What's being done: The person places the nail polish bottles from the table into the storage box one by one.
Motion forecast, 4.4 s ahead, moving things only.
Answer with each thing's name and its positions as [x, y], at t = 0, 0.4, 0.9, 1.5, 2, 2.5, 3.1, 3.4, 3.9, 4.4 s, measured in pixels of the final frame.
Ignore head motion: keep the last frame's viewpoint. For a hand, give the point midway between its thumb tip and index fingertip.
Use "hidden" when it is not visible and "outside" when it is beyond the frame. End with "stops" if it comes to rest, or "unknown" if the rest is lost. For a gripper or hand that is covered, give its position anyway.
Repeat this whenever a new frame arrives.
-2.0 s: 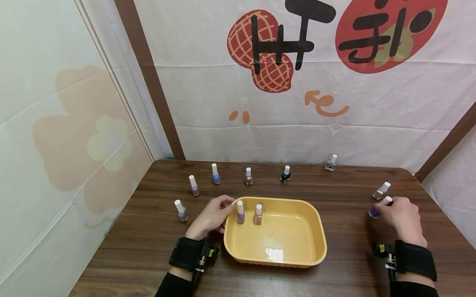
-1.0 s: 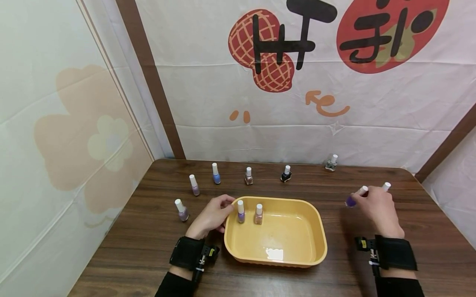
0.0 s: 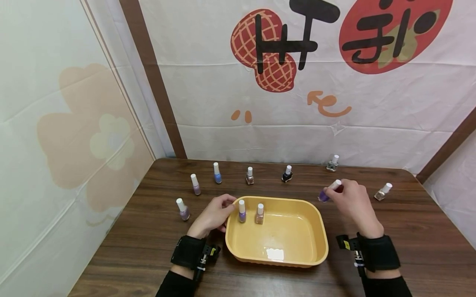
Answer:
purple nail polish bottle: [329, 191] [315, 192] [297, 195] [285, 203] [281, 208] [279, 211] stops
right hand: [318, 192] [304, 193] [285, 198] [275, 207] [271, 212] [274, 212] [274, 213] [274, 213] [274, 207] [290, 186]

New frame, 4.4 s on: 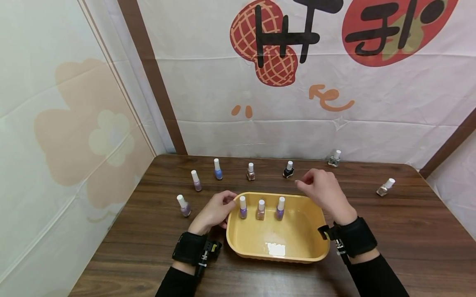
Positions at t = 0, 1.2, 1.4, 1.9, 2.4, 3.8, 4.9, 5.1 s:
silver-green glitter nail polish bottle: [335, 158] [335, 158] [337, 159] [336, 160] [335, 160] [337, 160] [330, 149] [329, 149]
right hand: [291, 183] [330, 162] [329, 160] [328, 157] [325, 158] [327, 159] [320, 149] [317, 148]

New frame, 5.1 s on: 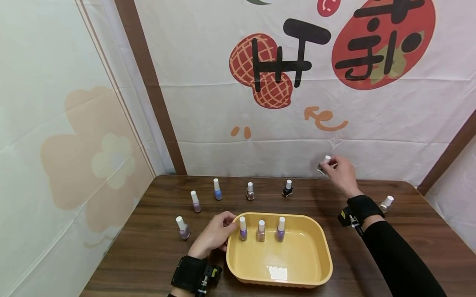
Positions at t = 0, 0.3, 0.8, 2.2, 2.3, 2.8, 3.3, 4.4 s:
silver-green glitter nail polish bottle: [324, 165] [321, 164] [317, 168] [304, 205] [303, 208] [302, 217] [300, 224] [298, 231]
right hand: [314, 164] [311, 163] [307, 167] [294, 205] [294, 206] [292, 215] [290, 222] [288, 228]

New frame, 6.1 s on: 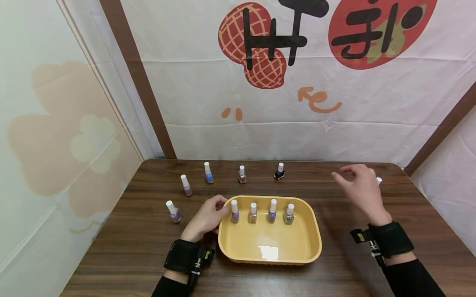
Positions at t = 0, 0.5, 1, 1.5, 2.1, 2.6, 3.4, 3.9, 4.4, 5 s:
gold glitter nail polish bottle: [378, 181] [378, 181] [373, 186] [373, 187] [372, 186] [372, 186] [370, 183] [360, 174] [341, 169] [319, 170]
right hand: [327, 174] [369, 171] [370, 182] [366, 184] [365, 184] [365, 184] [363, 180] [353, 171] [332, 168] [310, 169]

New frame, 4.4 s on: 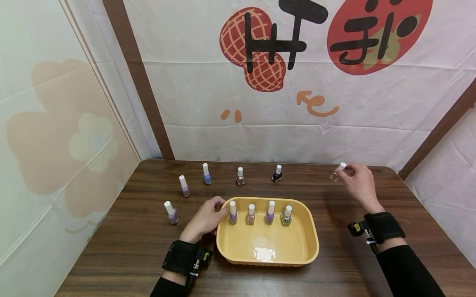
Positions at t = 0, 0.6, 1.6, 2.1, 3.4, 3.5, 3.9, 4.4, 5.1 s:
gold glitter nail polish bottle: [338, 172] [317, 172] [307, 195] [301, 209] [297, 219] stops
right hand: [329, 170] [308, 171] [296, 194] [290, 208] [288, 217] [288, 217] [285, 215] [277, 211] [276, 205]

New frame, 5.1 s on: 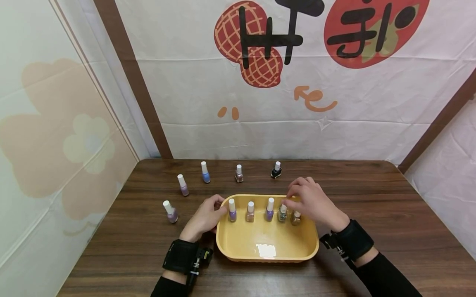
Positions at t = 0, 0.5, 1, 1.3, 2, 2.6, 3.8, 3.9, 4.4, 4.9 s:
black nail polish bottle: [277, 170] [277, 170] [277, 170] [277, 170] [275, 170] [275, 170] [275, 164] [273, 162] [261, 161] [244, 173]
right hand: [275, 203] [281, 182] [276, 172] [272, 169] [269, 169] [269, 169] [269, 163] [269, 162] [254, 161] [237, 173]

